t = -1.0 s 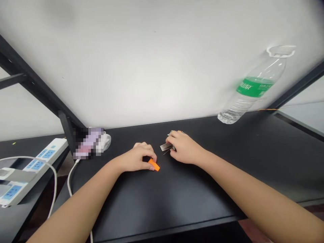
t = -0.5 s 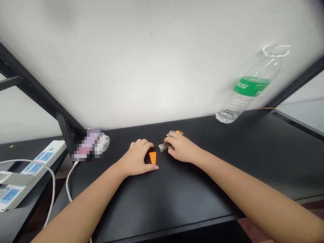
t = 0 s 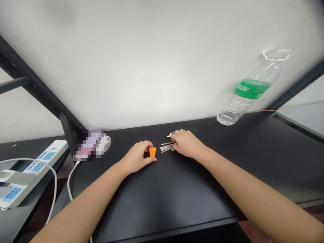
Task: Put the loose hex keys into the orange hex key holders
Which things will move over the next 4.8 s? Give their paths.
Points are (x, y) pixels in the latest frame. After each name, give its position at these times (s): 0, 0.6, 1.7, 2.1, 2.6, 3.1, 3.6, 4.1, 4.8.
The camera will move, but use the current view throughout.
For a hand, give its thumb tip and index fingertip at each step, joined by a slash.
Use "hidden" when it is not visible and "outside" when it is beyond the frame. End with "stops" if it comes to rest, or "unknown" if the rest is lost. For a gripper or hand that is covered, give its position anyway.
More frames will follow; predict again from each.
orange hex key holder: (152, 152) (147, 145) (150, 150) (149, 148) (152, 152) (152, 153) (153, 150) (153, 151) (154, 147)
orange holder with a set of hex keys: (173, 134) (173, 134) (173, 134) (176, 136) (156, 135) stops
largest silver hex key: (167, 144) (168, 144) (154, 144) (152, 141) (153, 146) (152, 147) (153, 145) hidden hidden
left hand: (156, 158)/(153, 150) (148, 142)/(148, 141) (152, 146)/(150, 145) (150, 145)/(146, 144) (153, 150)/(149, 147) (153, 149)/(151, 148) (157, 157)/(157, 147) (156, 154)/(159, 152) (155, 154)/(162, 146)
right hand: (176, 143)/(176, 144) (177, 145)/(176, 145) (164, 147)/(159, 147) (175, 137)/(176, 137) (162, 148)/(155, 147) (158, 150)/(151, 148) (157, 145)/(156, 145) (157, 146)/(154, 143) (158, 142)/(157, 142)

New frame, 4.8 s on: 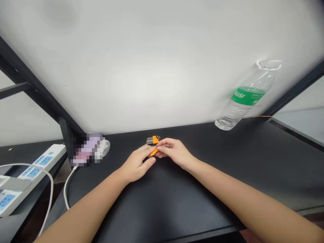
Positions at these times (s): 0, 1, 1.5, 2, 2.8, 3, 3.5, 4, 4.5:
large silver hex key: hidden (165, 152) (165, 152) (165, 152) (167, 149) (170, 147) (161, 145) (158, 147) (158, 149)
left hand: (155, 159)/(162, 152) (156, 161)/(156, 148) (156, 162)/(156, 148) (156, 159)/(157, 146) (154, 156)/(156, 144) (155, 156)/(156, 144) (154, 155)/(154, 144) (157, 158)/(158, 147) (158, 160)/(158, 148)

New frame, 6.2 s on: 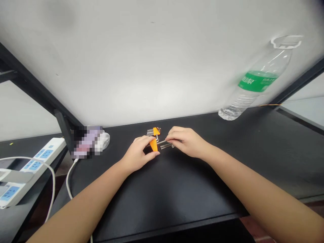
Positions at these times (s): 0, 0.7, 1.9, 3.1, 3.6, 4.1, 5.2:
medium silver hex key: (162, 142) (157, 143) (155, 143) (157, 143) (157, 144) (156, 144) hidden
medium silver hex key: (166, 145) (166, 145) (161, 144) (157, 145) (158, 146) (157, 146) hidden
small silver hex key: hidden hidden (166, 146) (166, 146) (166, 146) (172, 144) (161, 148)
right hand: (171, 140)/(166, 144) (173, 143)/(172, 145) (170, 143)/(167, 147) (175, 143)/(174, 145) (174, 143)/(174, 146) (182, 147)/(181, 147) (166, 148)/(163, 152)

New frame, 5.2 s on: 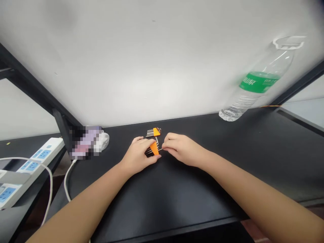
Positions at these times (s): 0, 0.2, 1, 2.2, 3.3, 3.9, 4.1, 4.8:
thin silver hex key: (166, 149) (166, 149) (166, 149) (164, 149) (162, 151) (160, 151) (158, 151) (156, 149)
right hand: (166, 149)/(163, 154) (163, 153)/(160, 157) (173, 143)/(172, 146) (174, 151)/(174, 154) (171, 150)/(169, 154) (163, 150)/(162, 154) (162, 152)/(163, 156) (178, 153)/(178, 155)

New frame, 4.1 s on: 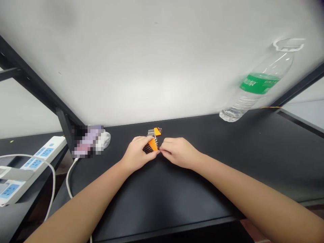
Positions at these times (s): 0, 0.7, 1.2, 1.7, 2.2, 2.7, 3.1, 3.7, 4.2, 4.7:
orange hex key holder: (153, 144) (153, 144) (153, 144) (154, 145) (154, 145) (153, 146) (153, 145) (154, 145) (153, 145) (159, 154)
thinnest silver hex key: hidden (170, 149) (162, 148) (163, 149) (162, 149) (161, 150) (158, 150) hidden hidden hidden
left hand: (158, 152)/(156, 139) (157, 151)/(155, 139) (157, 151)/(156, 139) (157, 152)/(156, 139) (157, 152)/(156, 139) (158, 154)/(157, 142) (158, 152)/(155, 139) (158, 152)/(156, 138) (158, 152)/(157, 140) (163, 163)/(165, 152)
right hand: (163, 150)/(164, 154) (178, 152)/(179, 153) (172, 150)/(171, 153) (172, 150)/(171, 153) (172, 150)/(171, 154) (171, 151)/(168, 154) (161, 149)/(157, 153) (165, 144)/(155, 135) (163, 149)/(152, 140) (164, 140)/(158, 129)

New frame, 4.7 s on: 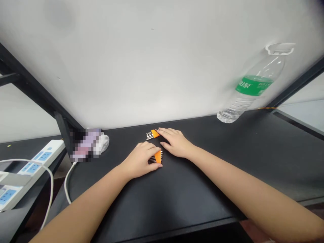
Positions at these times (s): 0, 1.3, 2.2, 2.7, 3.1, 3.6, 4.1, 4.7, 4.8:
orange hex key holder: (158, 157) (156, 159) (171, 140) (172, 138) stops
orange holder with a set of hex keys: (155, 134) (146, 141) (148, 140) (156, 149) (155, 147) (157, 148) (159, 148) (157, 150) (156, 148)
left hand: (161, 166)/(163, 154) (148, 146)/(143, 142) (148, 140)/(146, 139) (154, 146)/(153, 149) (152, 148)/(153, 147) (154, 150)/(154, 149) (156, 153)/(156, 152) (155, 153)/(157, 154) (155, 151)/(157, 151)
right hand: (163, 143)/(157, 131) (157, 156)/(153, 152) (171, 144)/(169, 142) (158, 158)/(164, 157) (160, 152)/(165, 155) (160, 152)/(169, 153) (163, 152)/(166, 155) (164, 153)/(165, 156) (162, 151)/(162, 153)

